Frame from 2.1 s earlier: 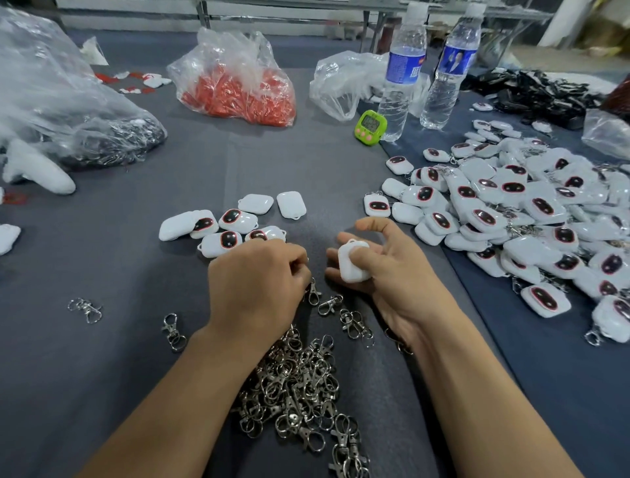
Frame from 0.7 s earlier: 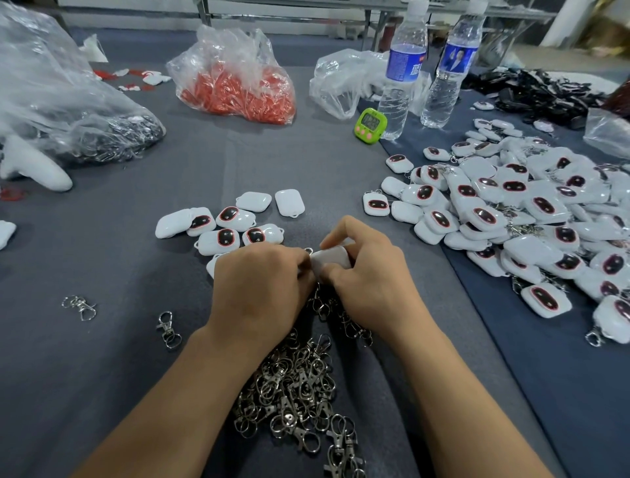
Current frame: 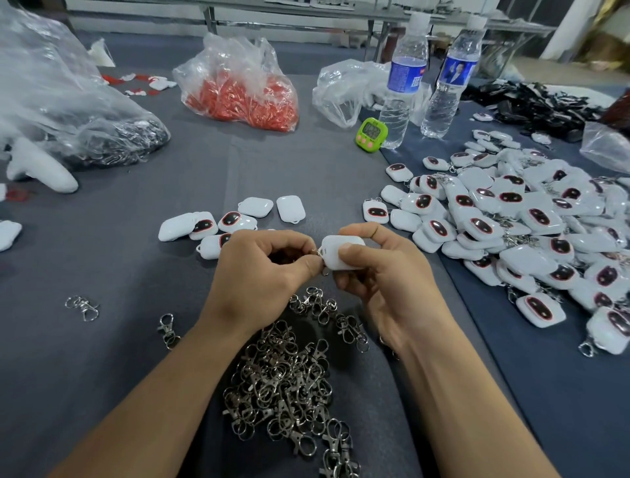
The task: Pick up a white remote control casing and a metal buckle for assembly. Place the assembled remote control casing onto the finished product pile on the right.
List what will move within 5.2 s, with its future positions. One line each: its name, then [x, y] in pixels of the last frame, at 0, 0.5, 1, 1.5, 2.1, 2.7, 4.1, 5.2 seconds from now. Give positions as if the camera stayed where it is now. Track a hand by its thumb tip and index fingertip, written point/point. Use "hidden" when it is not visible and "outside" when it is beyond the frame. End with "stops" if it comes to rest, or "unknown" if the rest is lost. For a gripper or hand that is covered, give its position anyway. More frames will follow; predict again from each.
white remote control casing: [341, 252] [347, 241] [345, 243] [346, 246] [352, 245] [350, 248] [339, 259] [328, 234]
metal swivel buckle: [320, 260] [327, 259] [330, 269] [321, 250] [331, 242] [332, 249] [320, 267] [313, 248]
left hand: [323, 262]/[316, 266] [320, 240]/[328, 246] [329, 246]/[336, 246] [318, 246]/[315, 260] [337, 243]/[347, 238] [336, 248]/[343, 256] [329, 266]/[316, 277] [321, 245]/[326, 236]
right hand: [335, 258]/[338, 238] [340, 244]/[347, 223] [344, 240]/[338, 229] [343, 243]/[344, 227] [350, 241]/[344, 228] [348, 244]/[340, 234] [336, 264]/[324, 250] [317, 243]/[298, 253]

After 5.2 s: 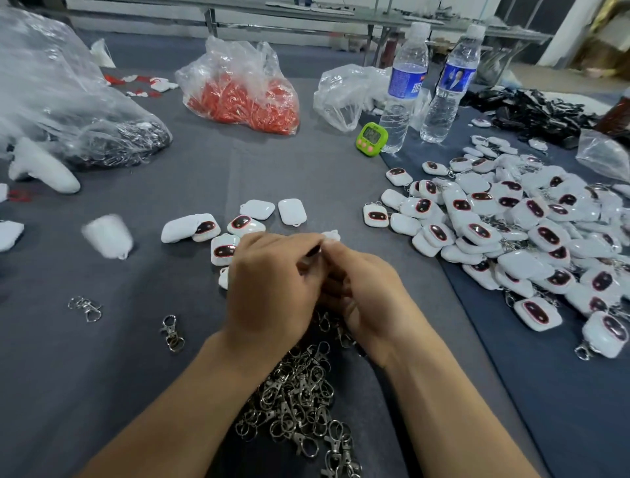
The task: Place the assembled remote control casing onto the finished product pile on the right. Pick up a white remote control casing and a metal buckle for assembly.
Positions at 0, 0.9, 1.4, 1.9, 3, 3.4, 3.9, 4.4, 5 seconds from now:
white remote control casing: [330, 238] [369, 248] [358, 256] [359, 257] [360, 256] [359, 256] [350, 252] [346, 262] [345, 260]
metal swivel buckle: [315, 251] hidden hidden [318, 260] [326, 258] [323, 259] hidden hidden hidden
left hand: [323, 248]/[327, 240] [326, 276]/[334, 260] [312, 264]/[329, 251] [311, 257]/[318, 256] [320, 265]/[332, 262] [321, 267]/[329, 265] [321, 277]/[313, 282] [320, 278]/[322, 280] [321, 279]/[320, 285]
right hand: [319, 246]/[300, 256] [335, 265]/[339, 261] [325, 264]/[321, 252] [327, 255]/[327, 259] [327, 257]/[323, 254] [324, 261]/[320, 260] [337, 258]/[344, 258] [340, 258]/[338, 247] [341, 257]/[336, 249]

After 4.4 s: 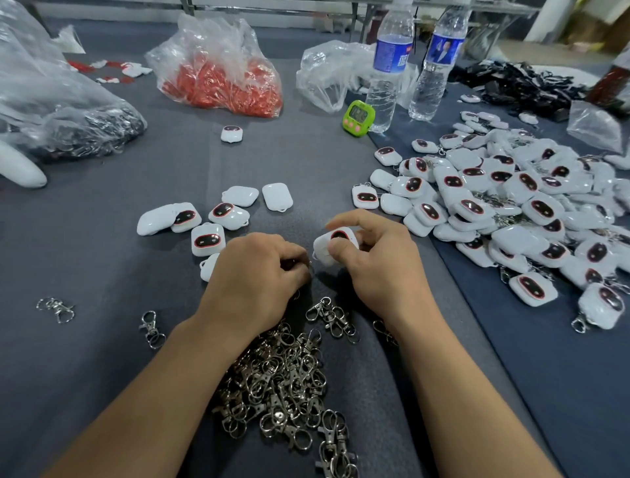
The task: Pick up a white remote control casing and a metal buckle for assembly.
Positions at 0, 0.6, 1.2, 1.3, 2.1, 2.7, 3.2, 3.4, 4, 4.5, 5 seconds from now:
white remote control casing: [335, 245] [334, 244] [329, 255] [329, 255] [331, 245] [337, 232] [332, 239] [336, 233] [327, 245] [340, 235] [332, 242]
metal swivel buckle: hidden hidden hidden hidden [308, 253] [309, 256] [309, 245] [313, 256] [318, 247] [322, 240] [314, 255]
left hand: [309, 264]/[311, 265] [310, 265]/[309, 271] [312, 263]/[312, 266] [312, 265]/[312, 265] [315, 255]/[313, 257] [319, 231]/[331, 240] [312, 244]/[308, 259] [318, 227]/[335, 231] [309, 262]/[298, 287] [322, 244]/[328, 259] [320, 255]/[311, 272]
right hand: [329, 242]/[325, 230] [330, 241]/[324, 232] [324, 250]/[317, 240] [323, 252]/[316, 241] [333, 241]/[326, 230] [337, 227]/[331, 216] [334, 232]/[325, 223] [337, 228]/[328, 218] [330, 231]/[319, 219] [341, 228]/[329, 219] [337, 231]/[333, 229]

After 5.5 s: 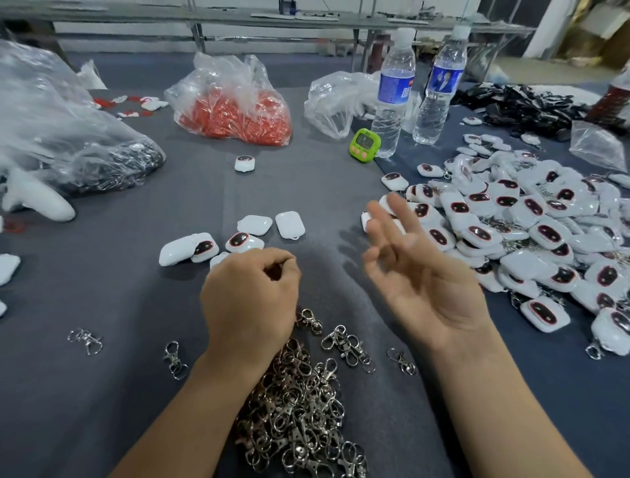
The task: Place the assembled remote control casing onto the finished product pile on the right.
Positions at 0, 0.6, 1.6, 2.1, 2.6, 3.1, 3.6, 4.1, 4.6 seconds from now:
white remote control casing: [239, 298] [250, 290] [310, 306] [356, 261] [350, 281] [341, 272] [347, 267] [345, 271] [339, 271]
metal swivel buckle: hidden [287, 321] [286, 320] [286, 320] [304, 300] [307, 285] [312, 283] [310, 289] [295, 271]
left hand: [289, 256]/[297, 263] [253, 316]/[271, 290] [326, 259]/[321, 253] [307, 298]/[307, 293] [305, 278]/[308, 279] [302, 271]/[311, 258] [305, 276]/[315, 268] [301, 289]/[313, 282] [282, 266]/[290, 265]
right hand: [397, 242]/[384, 196] [334, 271]/[321, 250] [296, 314]/[298, 292] [346, 261]/[356, 250] [332, 277]/[345, 260] [311, 283]/[306, 274] [311, 277]/[310, 273] [309, 287]/[312, 281] [322, 289]/[310, 262]

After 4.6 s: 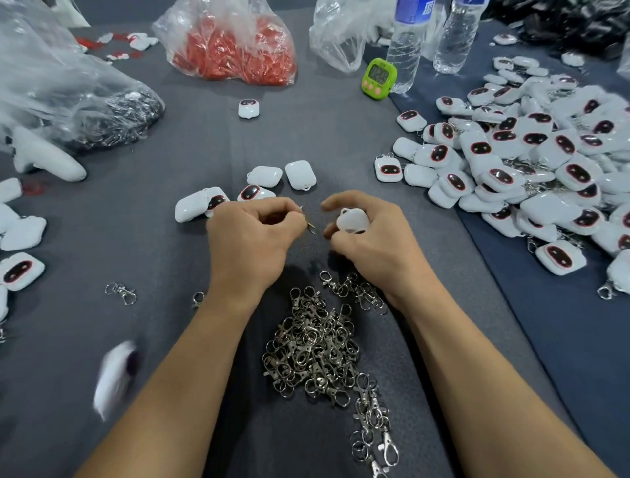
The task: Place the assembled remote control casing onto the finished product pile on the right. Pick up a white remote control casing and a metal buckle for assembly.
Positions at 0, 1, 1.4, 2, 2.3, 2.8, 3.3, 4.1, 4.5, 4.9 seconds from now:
white remote control casing: [352, 222] [339, 228] [341, 227] [338, 218] [338, 211] [337, 210] [338, 216] [342, 217] [341, 210] [344, 210]
metal swivel buckle: [308, 224] [320, 239] [322, 238] [316, 226] [317, 213] [315, 207] [316, 217] [320, 225] [320, 218] [325, 217]
left hand: [296, 219]/[303, 217] [319, 239]/[321, 236] [318, 237]/[324, 234] [322, 229]/[317, 232] [326, 220]/[333, 210] [314, 206]/[327, 206] [313, 218]/[318, 224] [321, 225]/[316, 240] [322, 220]/[327, 223] [327, 217]/[336, 220]
right hand: [336, 240]/[323, 213] [343, 222]/[331, 212] [345, 225]/[335, 214] [343, 217]/[336, 205] [342, 211]/[335, 197] [341, 213]/[337, 195] [342, 214]/[337, 198] [344, 213]/[338, 199] [347, 206]/[340, 191] [350, 206]/[342, 191]

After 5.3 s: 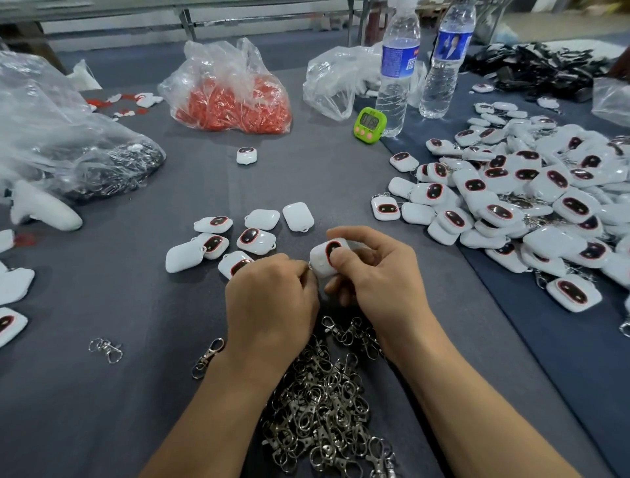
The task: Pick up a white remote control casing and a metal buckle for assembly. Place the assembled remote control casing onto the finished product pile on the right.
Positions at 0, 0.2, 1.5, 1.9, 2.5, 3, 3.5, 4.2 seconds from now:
white remote control casing: [329, 257] [339, 249] [545, 162] hidden hidden hidden hidden hidden
white remote control casing: [235, 264] [235, 264] hidden [252, 261] [325, 248] [357, 239] [353, 247] [352, 257]
metal swivel buckle: [334, 329] [334, 329] [334, 329] [334, 329] [334, 329] [347, 335] [335, 292] [326, 258]
left hand: [310, 267]/[301, 290] [319, 259]/[324, 261] [285, 251]/[293, 236] [258, 271]/[249, 221] [329, 251]/[327, 231] [345, 329]/[364, 316] [337, 280]/[343, 282] [319, 256]/[320, 246]
right hand: [331, 247]/[325, 239] [345, 243]/[339, 230] [423, 198]/[391, 180] [373, 223]/[354, 211] [332, 243]/[308, 244] [357, 247]/[339, 226] [351, 249]/[336, 232] [321, 273]/[320, 264]

